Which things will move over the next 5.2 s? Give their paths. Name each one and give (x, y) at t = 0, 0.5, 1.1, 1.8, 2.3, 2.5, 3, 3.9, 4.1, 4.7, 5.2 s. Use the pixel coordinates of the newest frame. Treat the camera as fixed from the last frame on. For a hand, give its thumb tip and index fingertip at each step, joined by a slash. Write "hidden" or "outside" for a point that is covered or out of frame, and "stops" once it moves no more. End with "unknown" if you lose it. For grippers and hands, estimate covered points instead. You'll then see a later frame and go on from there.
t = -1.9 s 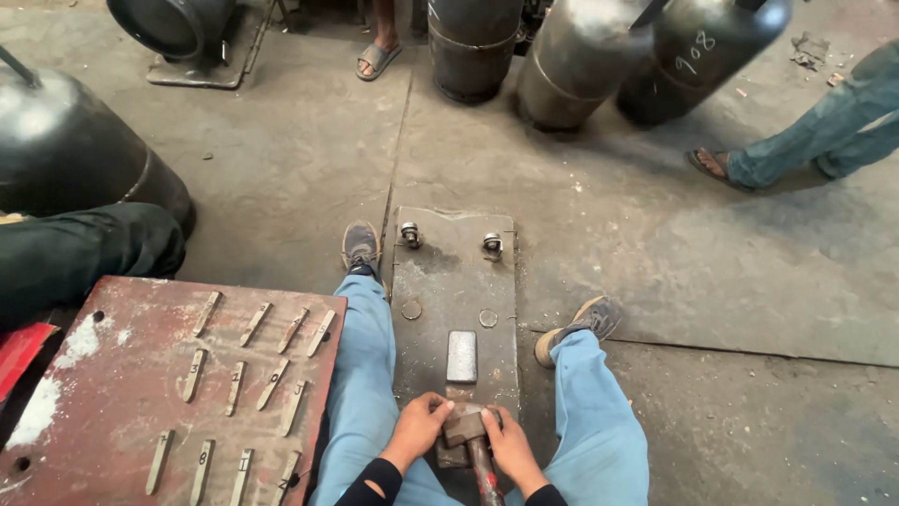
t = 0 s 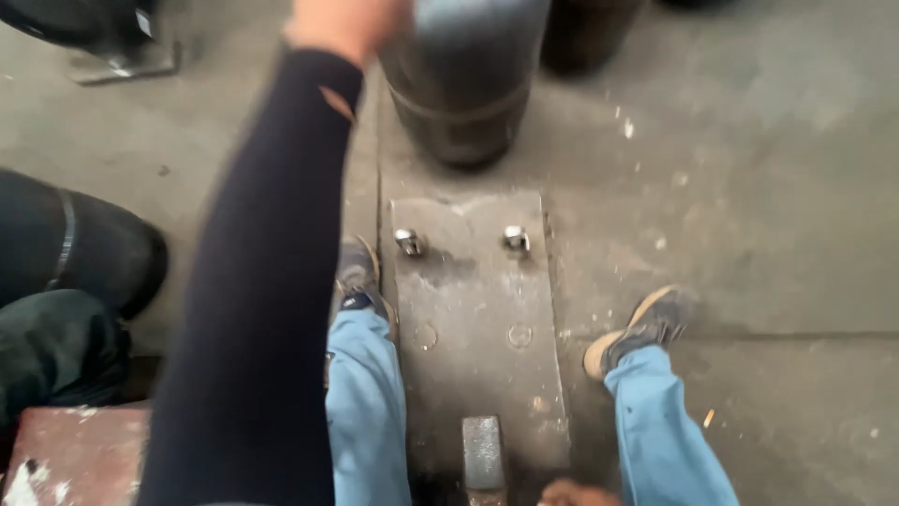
short-handled sledge hammer: hidden hidden hidden outside outside outside (558, 487) (539, 483) (532, 497) outside outside
gray gas cylinder chalked 906: hidden hidden (505, 185) (458, 197) (435, 256) stops
steel stamping punch: outside outside outside outside outside outside (483, 352) outside outside stops
steel stamping punch: outside outside outside outside outside outside outside outside (321, 505) (497, 354) (261, 476)

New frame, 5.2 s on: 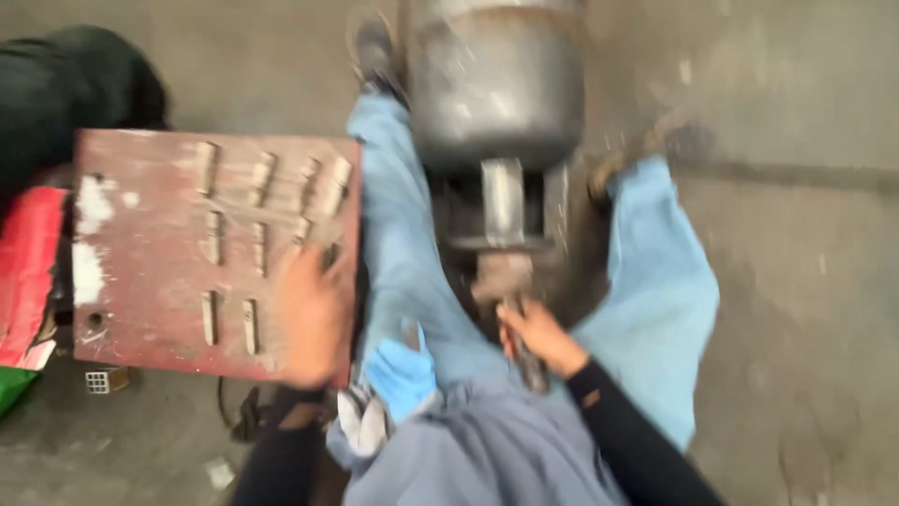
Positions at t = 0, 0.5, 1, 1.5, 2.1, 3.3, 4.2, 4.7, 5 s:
short-handled sledge hammer: (514, 316) (516, 330) (516, 330) (516, 330) (549, 294) (559, 290) (689, 233) (569, 289) (557, 297)
gray gas cylinder chalked 906: (497, 73) (547, 113) (501, 116) (525, 109) stops
steel stamping punch: (329, 259) (306, 337) stops
steel stamping punch: (336, 187) (336, 187) (336, 187) (336, 187) (501, 213) (377, 181) (376, 197) stops
steel stamping punch: (305, 184) (305, 184) (305, 184) (305, 184) (305, 184) hidden (543, 206) (383, 142) (348, 177)
steel stamping punch: (261, 179) (261, 179) (261, 179) (261, 179) (261, 179) (261, 179) (261, 179) (261, 179) (302, 179)
left hand: (346, 279)/(338, 251) (469, 212)/(467, 217) (477, 213)/(467, 219) (477, 208)/(451, 193) (510, 224)/(509, 210) (387, 195)/(381, 178) (536, 219)/(535, 206) (395, 159)/(396, 147) (312, 185)/(297, 160)
right hand: (500, 314)/(507, 326) (552, 213)/(554, 225) (551, 226)/(541, 242) (554, 254)/(560, 263) (540, 297)/(559, 288) (545, 305)/(564, 296) (646, 246)/(641, 259) (557, 302)/(575, 290) (549, 312)/(566, 302)

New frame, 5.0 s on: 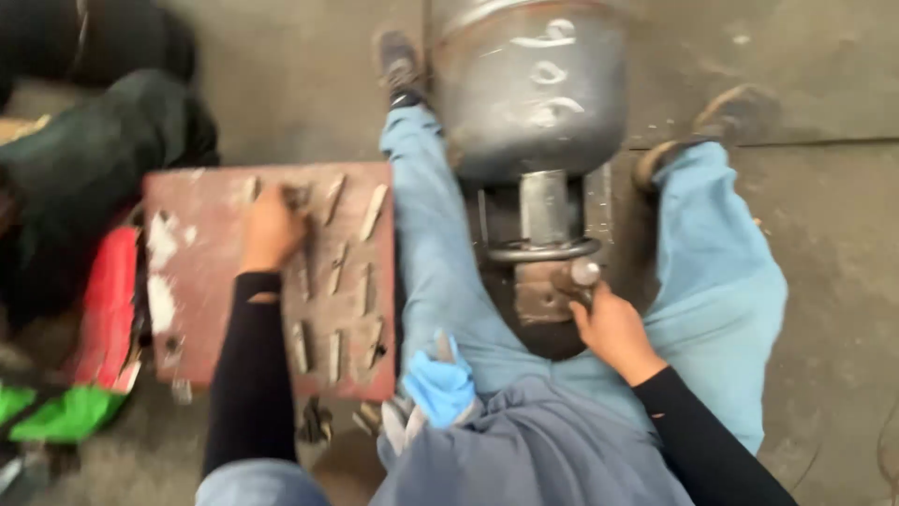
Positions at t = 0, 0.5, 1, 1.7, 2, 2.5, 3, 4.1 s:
short-handled sledge hammer: (583, 288) (610, 284) (576, 266) (585, 289) (609, 280) (575, 274) (589, 295) (590, 282)
steel stamping punch: (298, 201) (539, 193) (519, 214) (295, 197) stops
steel stamping punch: (250, 188) (250, 188) (250, 188) (427, 192) (540, 195) (510, 217) (250, 200) (250, 200)
steel stamping punch: (337, 267) (337, 267) (337, 267) (337, 267) (337, 267) (337, 267) (332, 271) (507, 208)
left hand: (310, 205)/(291, 182) (550, 201)/(546, 188) (502, 210)/(504, 193) (416, 206)/(416, 192) (543, 200)/(541, 188) (482, 208)/(483, 193) (334, 274)/(316, 244) (496, 224)/(498, 210)
right hand: (574, 306)/(593, 293) (594, 289)/(606, 300) (568, 264)/(588, 259) (568, 295)/(581, 302) (594, 282)/(600, 288) (565, 280)/(587, 276) (576, 309)/(595, 294) (577, 290)/(599, 275)

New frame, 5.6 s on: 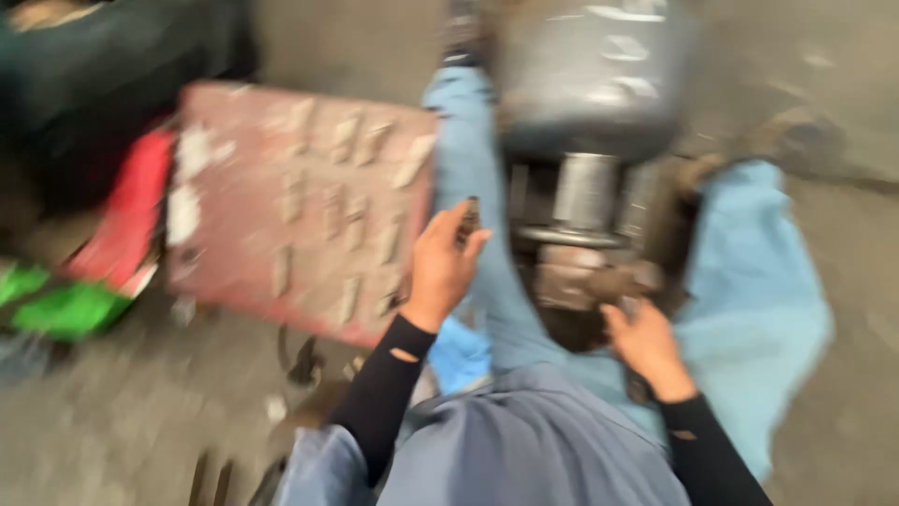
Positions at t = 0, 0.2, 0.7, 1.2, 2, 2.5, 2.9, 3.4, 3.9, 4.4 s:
short-handled sledge hammer: (628, 302) (643, 307) (626, 308) (628, 288) (649, 225) (648, 290) (638, 291) (768, 279) (591, 305) (607, 306)
steel stamping punch: (302, 125) (302, 125) (296, 116) (568, 189) (590, 205) (301, 121) (318, 126) stops
steel stamping punch: (468, 219) (315, 262) (331, 296) stops
steel stamping punch: (389, 239) (389, 239) (389, 239) (389, 239) (389, 239) (389, 239) (422, 211) (604, 209) (532, 181) hidden
left hand: (479, 231)/(463, 204) (337, 266)/(320, 248) (317, 135)/(280, 123) (558, 200)/(564, 180) (585, 213)/(596, 201) (314, 139)/(285, 130) (429, 230)/(427, 201) (607, 215)/(609, 201) (530, 196)/(534, 188) (479, 229)/(469, 201)
right hand: (612, 311)/(623, 314) (626, 308)/(637, 318) (610, 313)/(628, 318) (606, 298)/(623, 295) (649, 265)/(665, 262) (632, 300)/(654, 298) (612, 298)/(629, 299) (700, 291)/(698, 302) (576, 306)/(589, 301) (671, 225)/(653, 226)

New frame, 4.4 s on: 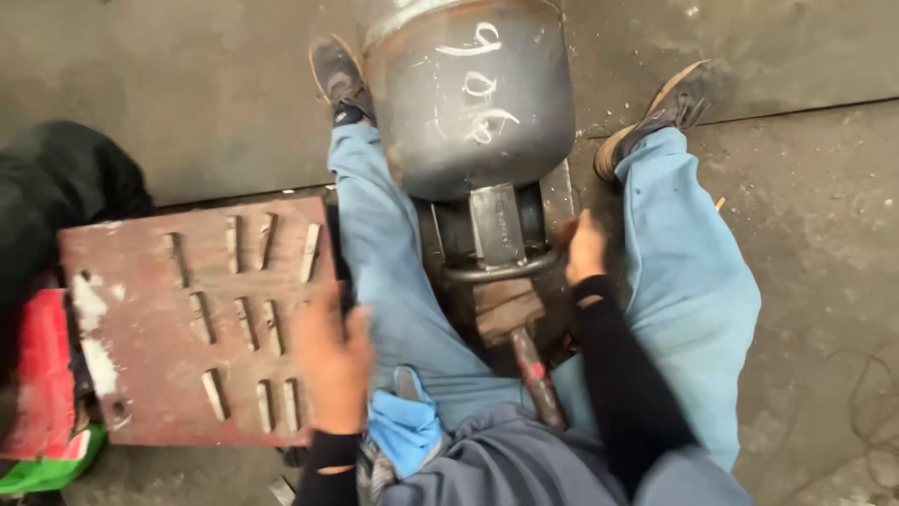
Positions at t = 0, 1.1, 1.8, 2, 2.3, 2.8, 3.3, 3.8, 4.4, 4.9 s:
short-handled sledge hammer: (523, 344) hidden hidden hidden hidden (524, 332) (530, 344) (534, 332) (536, 311) (534, 316)
gray gas cylinder chalked 906: (471, 87) outside (81, 67) outside stops
left hand: (372, 309)/(351, 285) (148, 16)/outside (2, 7)/outside (57, 21)/(48, 27) (399, 171)/(417, 186) (490, 252)/(484, 253) (505, 271)/(490, 263) (509, 275)/(493, 264) (508, 281)/(492, 268) (507, 282)/(491, 270)
right hand: (584, 214)/(569, 219) (193, 39)/outside (454, 243)/(461, 217) (452, 246)/(459, 216) (477, 250)/(484, 220) (556, 285)/(556, 272) (550, 283)/(555, 274) (556, 277)/(562, 267) (556, 265)/(562, 258) (554, 272)/(558, 266)

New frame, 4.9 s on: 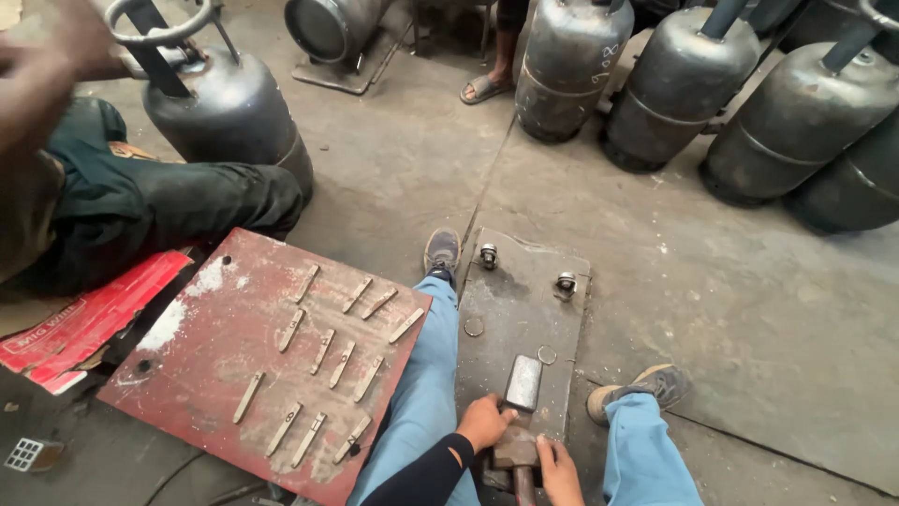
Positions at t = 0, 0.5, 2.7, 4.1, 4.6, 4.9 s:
short-handled sledge hammer: (520, 461) (519, 465) (531, 383) (531, 383) (561, 387) (581, 385)
gray gas cylinder with rusty seam: (570, 67) (570, 67) (578, 170) (520, 249) (541, 259) (541, 259)
steel stamping punch: (351, 439) (351, 439) (351, 439) (351, 439) (378, 392) (520, 338)
left hand: (514, 412)/(499, 402) (515, 411)/(499, 401) (592, 161)/(573, 146) (479, 321)/(475, 323) (406, 393)/(404, 370) (541, 338)/(539, 327)
right hand: (541, 439)/(542, 441) (541, 438)/(542, 441) (579, 341)/(578, 340) (561, 379)/(566, 381) (540, 412)/(548, 423) (551, 410)/(555, 416)

